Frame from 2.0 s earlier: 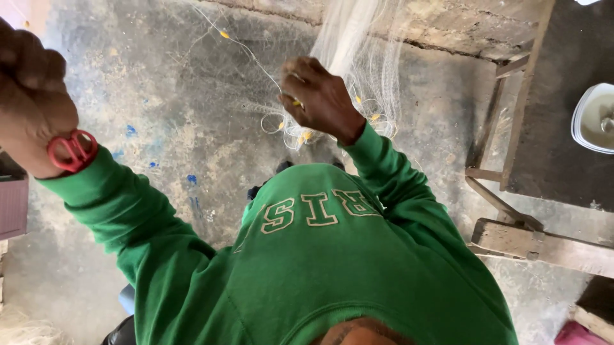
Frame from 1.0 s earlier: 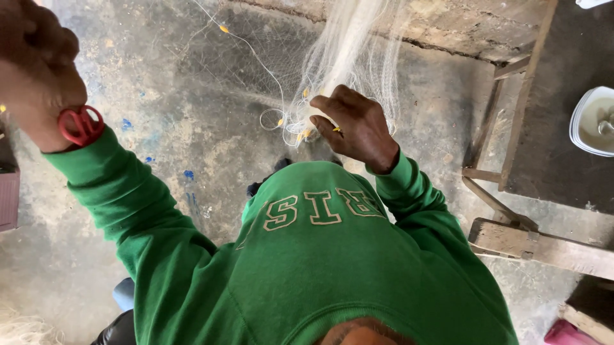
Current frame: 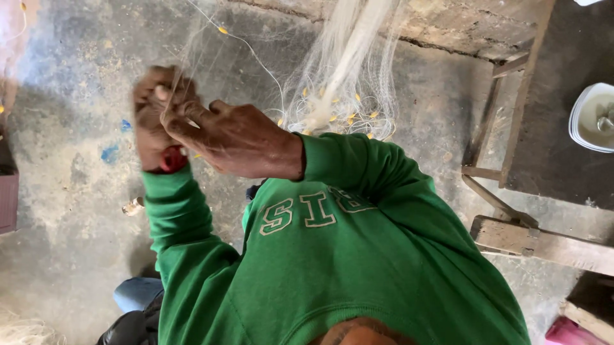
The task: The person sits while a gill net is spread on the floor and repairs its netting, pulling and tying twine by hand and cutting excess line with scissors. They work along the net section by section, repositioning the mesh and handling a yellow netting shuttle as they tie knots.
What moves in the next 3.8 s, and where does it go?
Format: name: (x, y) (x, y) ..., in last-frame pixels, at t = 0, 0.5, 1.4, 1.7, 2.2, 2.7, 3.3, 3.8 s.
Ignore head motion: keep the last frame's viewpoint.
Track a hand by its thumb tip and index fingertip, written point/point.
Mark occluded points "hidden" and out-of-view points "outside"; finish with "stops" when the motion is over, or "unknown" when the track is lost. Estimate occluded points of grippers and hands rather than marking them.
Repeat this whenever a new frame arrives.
white gill net with yellow floats: (338, 72) (295, 83) (301, 76) (305, 82) (332, 80) (347, 62) (327, 62) (339, 63)
yellow netting shuttle: (198, 155) (320, 75) (239, 160) (248, 136) (261, 100) (274, 68) (269, 151) hidden
left hand: (160, 93)/(177, 92) outside (17, 0)/outside (105, 21)/(114, 11) (115, 92)/(127, 106) (15, 114)/(6, 112) outside (90, 24)/(95, 40)
right hand: (198, 140)/(159, 113) (290, 50)/(293, 30) (243, 150)/(214, 125) (175, 159)/(144, 136) (176, 151)/(160, 129) (259, 65)/(258, 38) (257, 141)/(257, 139) (194, 174)/(173, 166)

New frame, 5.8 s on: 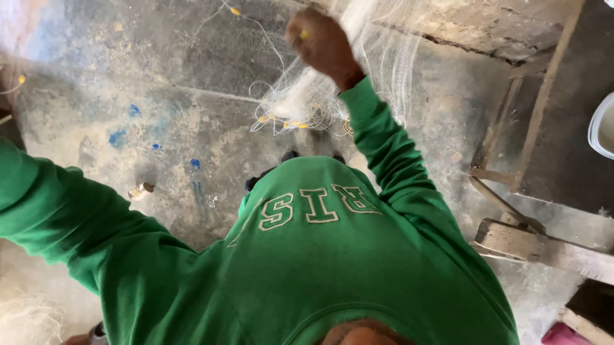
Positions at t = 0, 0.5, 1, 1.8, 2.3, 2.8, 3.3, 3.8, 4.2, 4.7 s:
white gill net with yellow floats: (321, 84) (322, 64) (337, 78) (363, 37) (366, 16) (360, 24) (364, 8) (374, 10) (357, 14) (379, 13)
yellow netting shuttle: (304, 35) (290, 97) (294, 64) outside (313, 37) (319, 14) outside outside (284, 15) (294, 13)
right hand: (285, 31)/(292, 30) (270, 113)/(274, 119) (228, 180)/(234, 179) outside (304, 33)/(311, 38) (227, 105)/(204, 63) (171, 19)/outside outside (266, 19)/(272, 22) (190, 23)/(183, 31)

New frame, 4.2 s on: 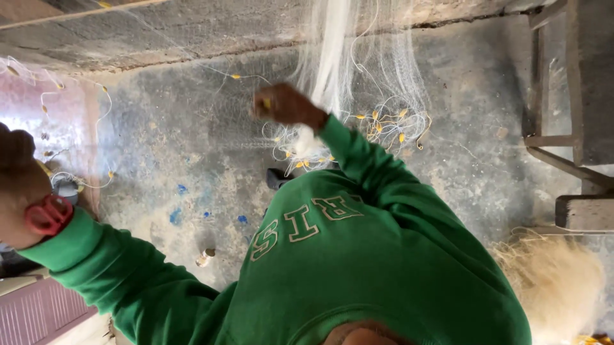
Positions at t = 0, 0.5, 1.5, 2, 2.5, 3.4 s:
white gill net with yellow floats: (331, 77) (344, 86) (330, 74) (309, 59) (335, 64) (347, 76)
yellow netting shuttle: (267, 103) (272, 105) (288, 111) (319, 111) (298, 81) (167, 127)
left hand: outside (175, 137)/(169, 139) (35, 115)/(40, 146) (74, 134)/(75, 144) (100, 104)/(97, 129) (87, 122)/(65, 132)
right hand: (253, 113)/(258, 114) (185, 168)/(182, 175) (261, 100)/(276, 107) (286, 102)/(297, 105) (263, 100)/(244, 66) (127, 142)/(108, 71)

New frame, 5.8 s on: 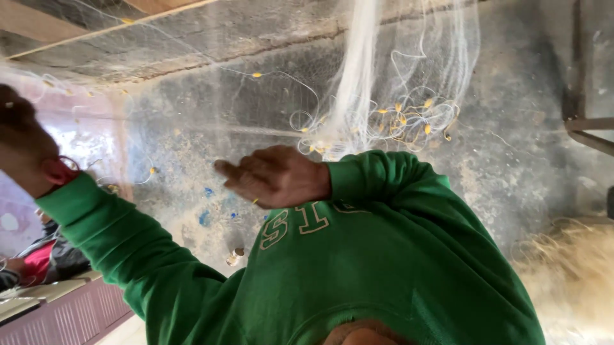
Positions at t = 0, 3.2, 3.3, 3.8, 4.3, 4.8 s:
white gill net with yellow floats: (359, 77) (411, 70) (406, 73) (424, 67) (434, 68) (434, 57)
yellow netting shuttle: (256, 201) (298, 175) (262, 180) (172, 182) (213, 166) (315, 42)
right hand: (228, 184)/(221, 164) (278, 145)/(279, 140) (243, 159)/(236, 134) (171, 144)/(142, 123) (202, 160)/(180, 126) (291, 45)/outside

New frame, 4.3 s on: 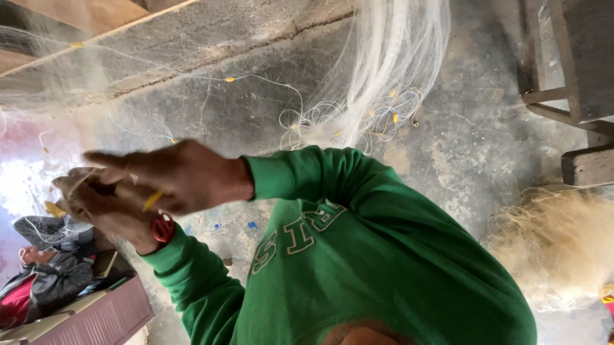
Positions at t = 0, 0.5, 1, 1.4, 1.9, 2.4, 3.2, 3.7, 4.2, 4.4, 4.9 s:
white gill net with yellow floats: (372, 72) (370, 61) (368, 33) outside outside outside outside outside outside outside outside
yellow netting shuttle: (153, 199) (233, 65) (206, 41) (183, 21) outside outside outside outside outside outside outside
left hand: (83, 186)/(88, 191) (63, 199)/(92, 184) (45, 170)/(76, 162) (67, 81)/(95, 89) outside outside outside outside outside outside outside
right hand: (144, 193)/(103, 166) (210, 70)/(204, 24) unknown

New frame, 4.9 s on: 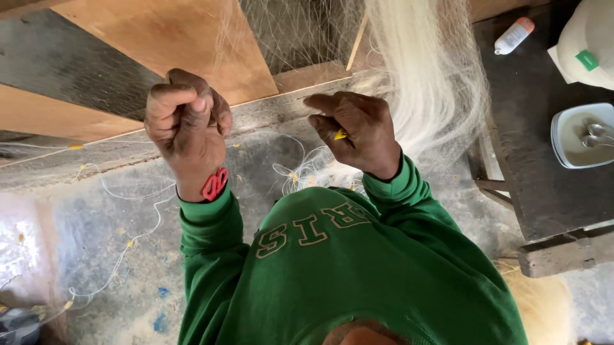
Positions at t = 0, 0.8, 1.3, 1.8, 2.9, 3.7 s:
white gill net with yellow floats: (420, 81) (402, 75) (389, 75) (372, 77) (377, 74) (388, 79)
yellow netting shuttle: (341, 135) (287, 175) (312, 166) (301, 169) (291, 154) (285, 166)
left hand: (201, 98)/(195, 102) (240, 110)/(244, 78) (183, 107)/(177, 99) (242, 110)/(242, 97) (238, 125)/(219, 105) (221, 121)/(219, 117)
right hand: (314, 117)/(306, 106) (297, 139)/(251, 128) (289, 140)/(260, 134) (281, 148)/(253, 137) (275, 133)/(248, 133) (269, 143)/(242, 141)

